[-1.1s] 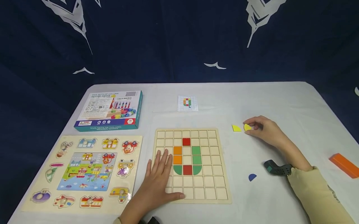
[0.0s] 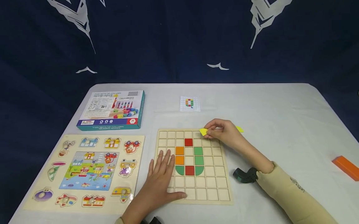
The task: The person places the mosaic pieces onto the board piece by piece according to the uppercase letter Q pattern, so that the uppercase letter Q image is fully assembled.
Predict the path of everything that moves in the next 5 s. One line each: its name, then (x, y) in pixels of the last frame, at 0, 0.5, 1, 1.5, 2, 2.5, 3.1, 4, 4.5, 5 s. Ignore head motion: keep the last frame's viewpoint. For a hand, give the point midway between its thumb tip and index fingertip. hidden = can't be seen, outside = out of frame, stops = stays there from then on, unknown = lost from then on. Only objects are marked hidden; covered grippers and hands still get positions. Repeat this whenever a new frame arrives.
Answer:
yellow quarter-circle piece: (203, 132) (185, 137) (180, 140) stops
yellow quarter-circle piece: (240, 129) (240, 129) (240, 129) (240, 129) (240, 129) (238, 129) (236, 125) (198, 139) (197, 143) (197, 142)
right hand: (210, 131) (190, 134) (184, 137) (196, 129) (243, 122) (243, 129) (240, 124) (202, 136) (200, 140) (239, 144)

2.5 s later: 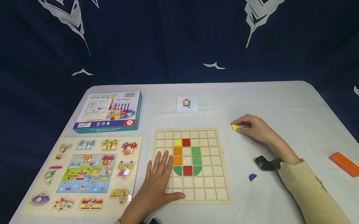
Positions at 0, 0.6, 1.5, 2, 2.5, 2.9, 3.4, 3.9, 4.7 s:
yellow quarter-circle piece: (235, 128) (232, 124) (195, 139) (194, 142) stops
blue semicircle piece: (252, 177) (252, 177) (252, 177) (252, 177) (252, 177) (252, 177) (252, 175) (229, 160) (196, 178)
right hand: (239, 128) (237, 123) (199, 136) (198, 139) (235, 143) (257, 176) (255, 176) (235, 161) (202, 180)

